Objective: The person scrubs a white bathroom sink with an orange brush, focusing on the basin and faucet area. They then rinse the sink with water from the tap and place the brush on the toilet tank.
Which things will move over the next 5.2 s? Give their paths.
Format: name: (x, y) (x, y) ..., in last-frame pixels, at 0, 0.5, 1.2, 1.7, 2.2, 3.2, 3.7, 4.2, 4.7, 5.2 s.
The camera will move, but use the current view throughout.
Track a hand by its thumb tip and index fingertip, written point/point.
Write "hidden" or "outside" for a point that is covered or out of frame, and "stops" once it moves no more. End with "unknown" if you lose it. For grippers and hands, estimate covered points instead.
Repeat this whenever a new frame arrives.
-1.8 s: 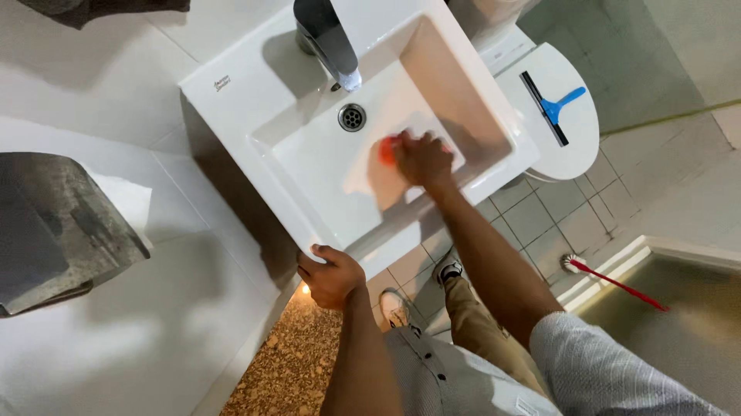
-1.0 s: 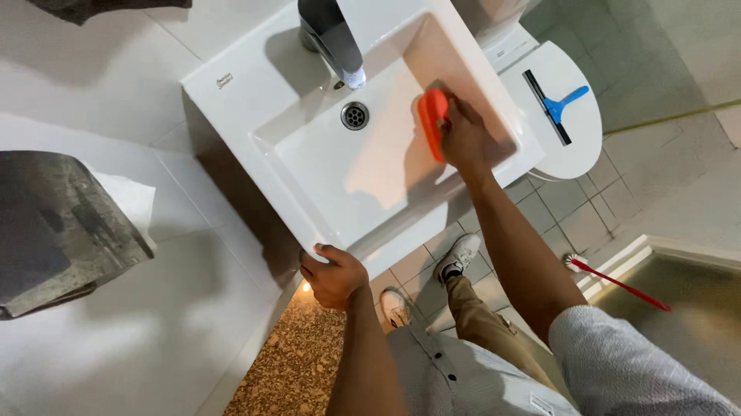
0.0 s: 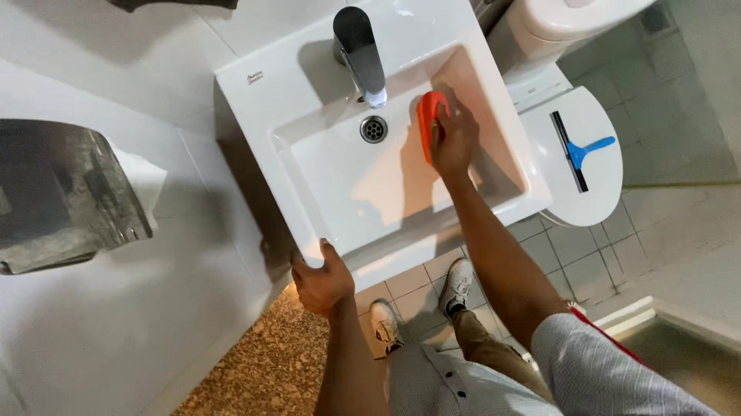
orange scrub brush: (431, 125) (401, 142) (405, 134) (427, 119) (404, 146) (410, 132) (409, 135) (422, 120) (406, 136) (430, 118)
right hand: (419, 132)/(422, 114) (408, 137)/(404, 127) (412, 131)/(408, 116) (423, 124)/(419, 109) (415, 139)/(408, 126) (416, 127)/(410, 111) (415, 128)/(411, 114) (418, 124)/(417, 111) (414, 129)/(408, 111) (427, 113)/(427, 108)

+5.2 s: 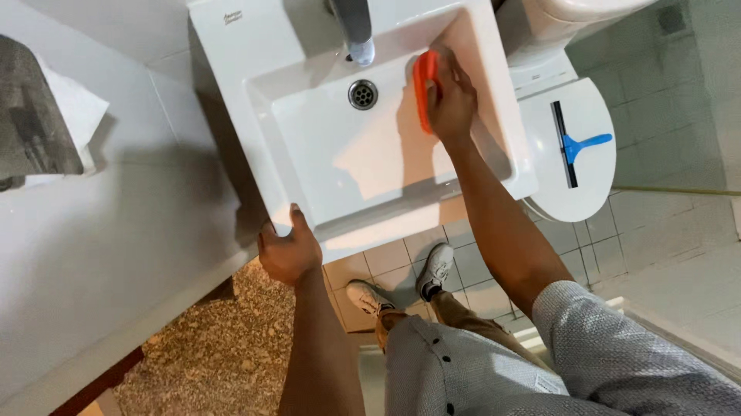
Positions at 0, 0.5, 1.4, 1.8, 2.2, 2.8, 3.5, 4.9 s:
orange scrub brush: (426, 91) (381, 134) (315, 140) (320, 156) (389, 154) (348, 174) (399, 146) (412, 160)
right hand: (424, 85)/(425, 79) (394, 115)/(394, 107) (323, 134)/(313, 107) (325, 147)/(319, 123) (394, 149)/(386, 136) (361, 170)/(350, 156) (410, 135)/(406, 115) (421, 147)/(428, 153)

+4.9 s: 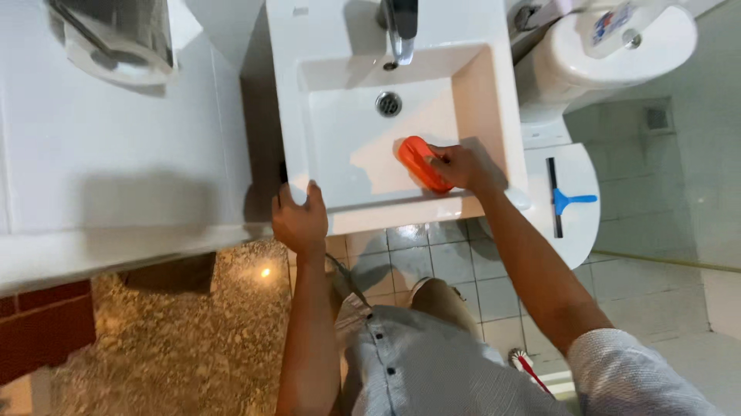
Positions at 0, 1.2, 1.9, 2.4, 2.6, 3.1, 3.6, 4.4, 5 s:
orange scrub brush: (424, 164) (365, 163) (413, 146) (405, 160) (428, 155) (423, 143) (404, 132) (363, 125) (360, 122)
chrome faucet lever: (405, 14) (405, 14) (405, 14) (405, 14) (405, 14) outside outside outside outside
left hand: (311, 185)/(292, 187) (306, 185)/(287, 187) (314, 187)/(289, 186) (314, 188)/(290, 186) (308, 183)/(279, 171) (395, 55)/outside (404, 24)/outside (319, 190)/(294, 176) (317, 188)/(286, 175)
right hand: (434, 152)/(438, 161) (387, 154)/(380, 159) (425, 144)/(424, 145) (415, 156)/(415, 151) (432, 166)/(432, 155) (438, 145)/(435, 132) (421, 130)/(408, 116) (374, 125)/(374, 103) (372, 120)/(375, 106)

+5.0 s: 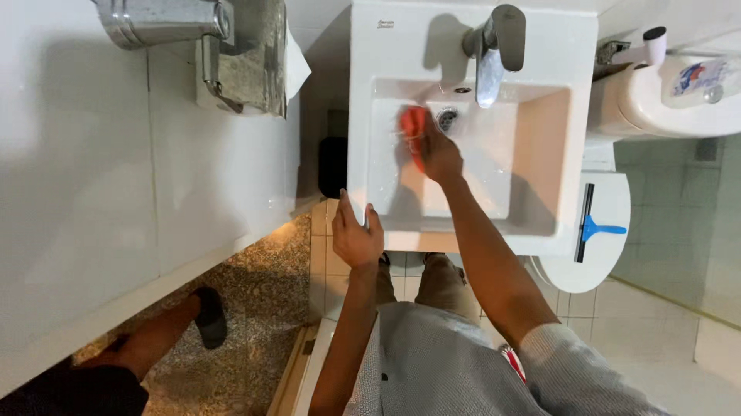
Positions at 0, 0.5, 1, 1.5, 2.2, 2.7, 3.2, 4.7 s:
orange scrub brush: (416, 135) (411, 132) (415, 131) (414, 131) (476, 131) (483, 127) (443, 164) (484, 145)
right hand: (428, 137)/(433, 121) (424, 135)/(425, 122) (433, 139)/(433, 126) (424, 146)/(435, 118) (452, 140)/(465, 124) (460, 143)/(475, 118) (448, 173)/(454, 159) (478, 140)/(479, 127)

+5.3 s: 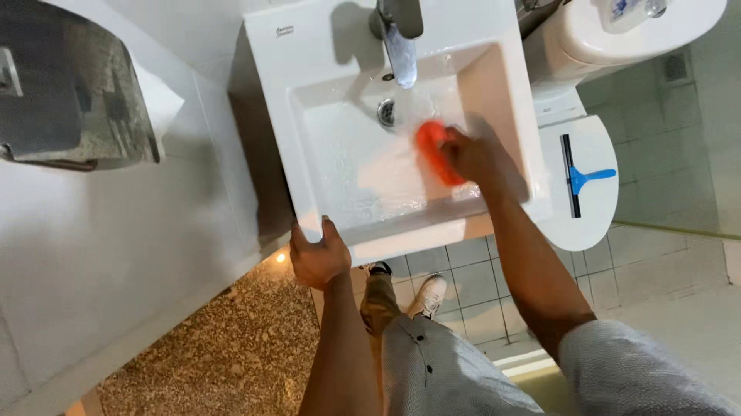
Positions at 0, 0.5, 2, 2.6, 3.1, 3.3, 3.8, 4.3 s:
orange scrub brush: (439, 151) (386, 146) (337, 151) (372, 126) (409, 132) (380, 123) (414, 165) (368, 188)
right hand: (435, 146)/(434, 134) (389, 137)/(393, 123) (340, 143)/(344, 134) (377, 119)/(382, 107) (407, 130)/(407, 118) (379, 130)/(381, 114) (404, 169)/(390, 154) (370, 186)/(353, 169)

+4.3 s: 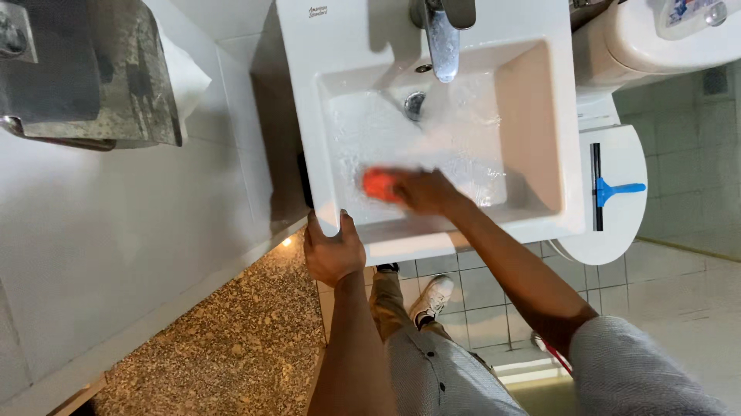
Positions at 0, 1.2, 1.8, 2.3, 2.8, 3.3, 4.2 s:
orange scrub brush: (390, 185) (475, 132) (467, 123) (372, 131) (481, 109) (396, 134) (442, 174)
right hand: (393, 183)/(376, 164) (464, 125)/(474, 108) (463, 113)/(473, 99) (381, 128)/(383, 110) (484, 96)/(492, 76) (404, 127)/(407, 111) (442, 179)/(435, 168)

